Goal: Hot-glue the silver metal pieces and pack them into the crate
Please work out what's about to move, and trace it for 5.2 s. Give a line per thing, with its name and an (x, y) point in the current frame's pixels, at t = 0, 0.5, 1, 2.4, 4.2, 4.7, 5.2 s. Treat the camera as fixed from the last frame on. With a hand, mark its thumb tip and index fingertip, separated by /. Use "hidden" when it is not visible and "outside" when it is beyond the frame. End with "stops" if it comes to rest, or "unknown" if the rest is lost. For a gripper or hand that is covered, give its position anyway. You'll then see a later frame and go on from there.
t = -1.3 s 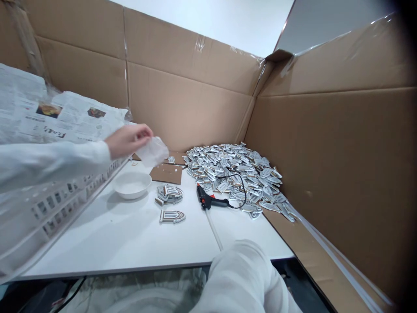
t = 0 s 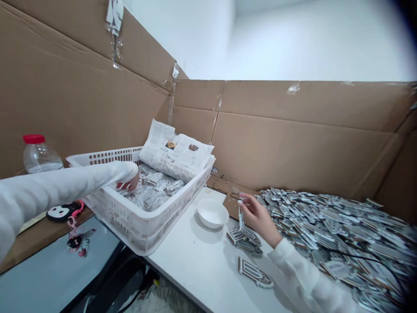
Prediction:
clear plastic parts bag: hidden hidden (185, 165) (263, 226) hidden hidden hidden
right hand: (240, 202)/(238, 197) (248, 244)/(236, 225) (244, 269)/(239, 223) (273, 221)/(281, 242) (284, 210)/(274, 212) (259, 232)/(255, 220) (252, 231)/(253, 225)

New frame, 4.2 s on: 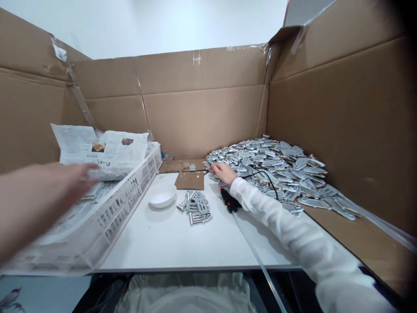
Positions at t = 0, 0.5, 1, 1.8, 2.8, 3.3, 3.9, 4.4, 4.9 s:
black hot glue gun: (229, 201) (229, 201) (229, 201) (229, 201) (229, 201) (229, 201) (229, 201) (217, 208) (220, 186)
silver arch-shaped metal piece: hidden hidden hidden (194, 195) (200, 186) (200, 186) (194, 183) (185, 177) (179, 178)
right hand: (213, 169)/(209, 173) (197, 194)/(195, 186) (195, 196)/(197, 190) (193, 187)/(198, 184) (200, 178)/(204, 175) (200, 178)/(204, 175) (238, 198)/(228, 192) (230, 191)/(219, 185) (219, 194)/(220, 190)

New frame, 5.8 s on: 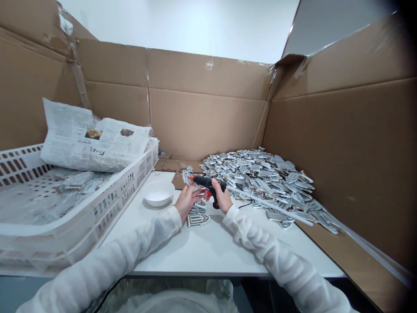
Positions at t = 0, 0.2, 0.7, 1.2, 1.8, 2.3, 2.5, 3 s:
black hot glue gun: (208, 183) (208, 183) (209, 183) (210, 181) (209, 183) (222, 176) (220, 176) (209, 184)
left hand: (198, 183)/(199, 182) (198, 183)/(199, 181) (198, 183)/(199, 182) (198, 183)/(200, 182) (196, 183)/(199, 182) (194, 178)/(190, 182) (191, 175)/(189, 178) (193, 178)/(190, 177)
right hand: (212, 178)/(207, 191) (212, 178)/(207, 191) (214, 177)/(208, 194) (214, 178)/(209, 196) (213, 178)/(210, 197) (225, 170)/(217, 181) (223, 172)/(213, 183) (213, 181)/(209, 196)

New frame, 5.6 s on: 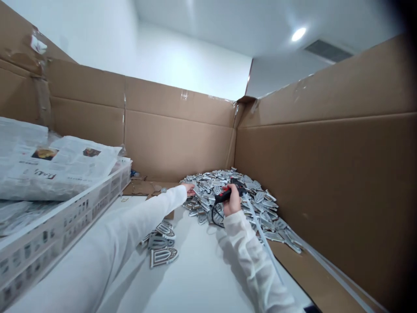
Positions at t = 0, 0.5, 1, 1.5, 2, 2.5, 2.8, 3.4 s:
black hot glue gun: (231, 190) (223, 191) (184, 202) (167, 217) (170, 206) (166, 213) (167, 212) (184, 201)
right hand: (229, 184)/(229, 185) (220, 185)/(219, 189) (178, 212)/(182, 210) (163, 230)/(167, 223) (167, 221)/(167, 217) (164, 227)/(161, 224) (166, 225)/(163, 220) (172, 210)/(176, 200)

